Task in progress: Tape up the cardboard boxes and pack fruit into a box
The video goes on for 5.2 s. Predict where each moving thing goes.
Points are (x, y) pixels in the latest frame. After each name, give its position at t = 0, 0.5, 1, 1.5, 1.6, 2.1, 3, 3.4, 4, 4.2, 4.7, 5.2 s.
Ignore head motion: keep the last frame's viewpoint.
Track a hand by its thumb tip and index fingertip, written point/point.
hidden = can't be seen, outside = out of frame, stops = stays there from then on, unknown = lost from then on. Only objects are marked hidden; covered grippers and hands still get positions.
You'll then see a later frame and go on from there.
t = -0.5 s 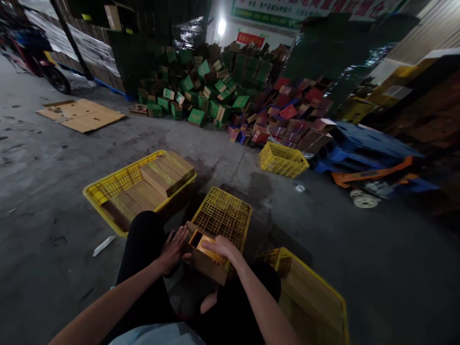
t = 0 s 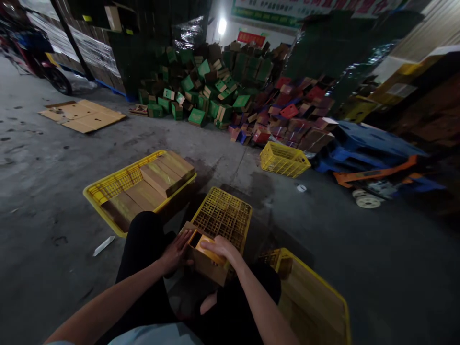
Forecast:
brown cardboard box: (203, 256) (202, 254) (199, 253) (199, 253) (198, 253) (197, 251) (198, 250) (199, 248) (202, 242) stops
orange tape dispenser: (208, 249) (221, 256) (220, 258) (225, 262) (226, 263) (227, 263) (230, 267) (234, 268) (233, 269) (232, 268) (238, 275) (243, 281)
left hand: (193, 262)/(193, 235) (192, 261)/(193, 235) (200, 276)/(203, 244) (199, 274)/(203, 243) (200, 274)/(203, 243) (206, 279)/(210, 249) (207, 282)/(213, 250) (205, 278)/(213, 246) (208, 281)/(219, 247) (208, 279)/(218, 247) (211, 286)/(223, 252) (212, 287)/(223, 254)
right hand: (201, 245)/(212, 247) (214, 251)/(222, 256) (213, 253)/(222, 256) unknown

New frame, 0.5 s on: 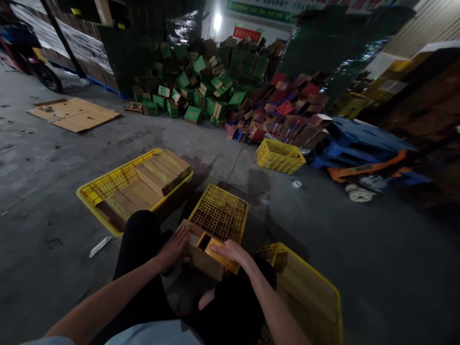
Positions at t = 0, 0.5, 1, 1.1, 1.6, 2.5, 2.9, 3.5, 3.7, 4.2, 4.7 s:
brown cardboard box: (200, 251) (196, 251) (196, 250) (196, 250) (195, 248) (195, 248) (197, 245) (200, 239) stops
orange tape dispenser: (218, 253) (217, 255) (222, 259) (223, 259) (224, 260) (227, 263) (231, 264) (230, 265) (229, 264) (235, 271) (240, 276)
left hand: (190, 259)/(191, 233) (197, 273)/(200, 242) (197, 271)/(200, 241) (198, 271)/(200, 240) (204, 275)/(207, 246) (205, 279)/(210, 247) (203, 275)/(210, 243) (206, 277)/(216, 244) (205, 275)/(216, 244) (209, 282)/(220, 248) (210, 284)/(221, 250)

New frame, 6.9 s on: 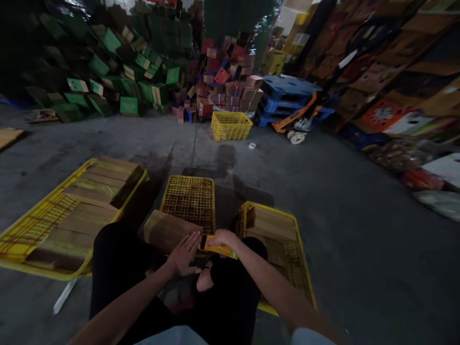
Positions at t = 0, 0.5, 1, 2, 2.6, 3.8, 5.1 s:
brown cardboard box: (171, 234) (170, 233) (173, 231) (172, 242) (181, 247) (184, 235) (185, 236)
orange tape dispenser: (217, 246) (214, 244) (206, 208) stops
left hand: (200, 270)/(201, 236) (201, 270)/(202, 237) (201, 268)/(203, 238) (150, 227)/(148, 222) (168, 238)/(160, 230) (174, 238)/(175, 224) (168, 237)/(161, 225)

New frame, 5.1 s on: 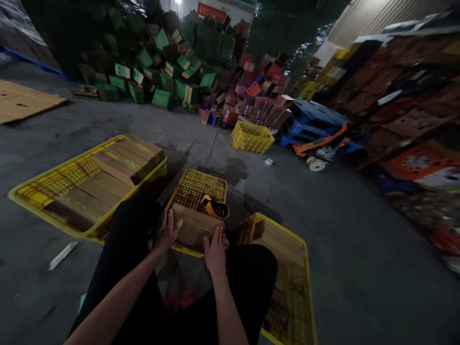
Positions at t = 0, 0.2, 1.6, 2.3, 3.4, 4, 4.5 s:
left hand: (180, 225)/(175, 211) (185, 232)/(181, 217) (165, 220)/(169, 213) (176, 225)/(175, 217) (172, 220)/(168, 214) (183, 232)/(180, 217) (189, 235)/(197, 223)
right hand: (207, 237)/(219, 228) (204, 239)/(216, 229) (172, 238)/(176, 222) (191, 237)/(198, 222) (220, 235)/(216, 237) (212, 237)/(219, 230) (196, 237)/(198, 223)

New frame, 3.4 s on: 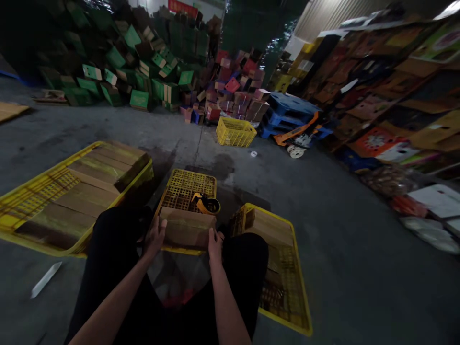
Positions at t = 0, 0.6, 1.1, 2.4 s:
left hand: (164, 221)/(159, 216) (176, 231)/(171, 217) (183, 233)/(189, 220) (169, 245)/(178, 228)
right hand: (213, 228)/(209, 230) (205, 231)/(212, 223) (189, 234)/(190, 220) (176, 240)/(179, 228)

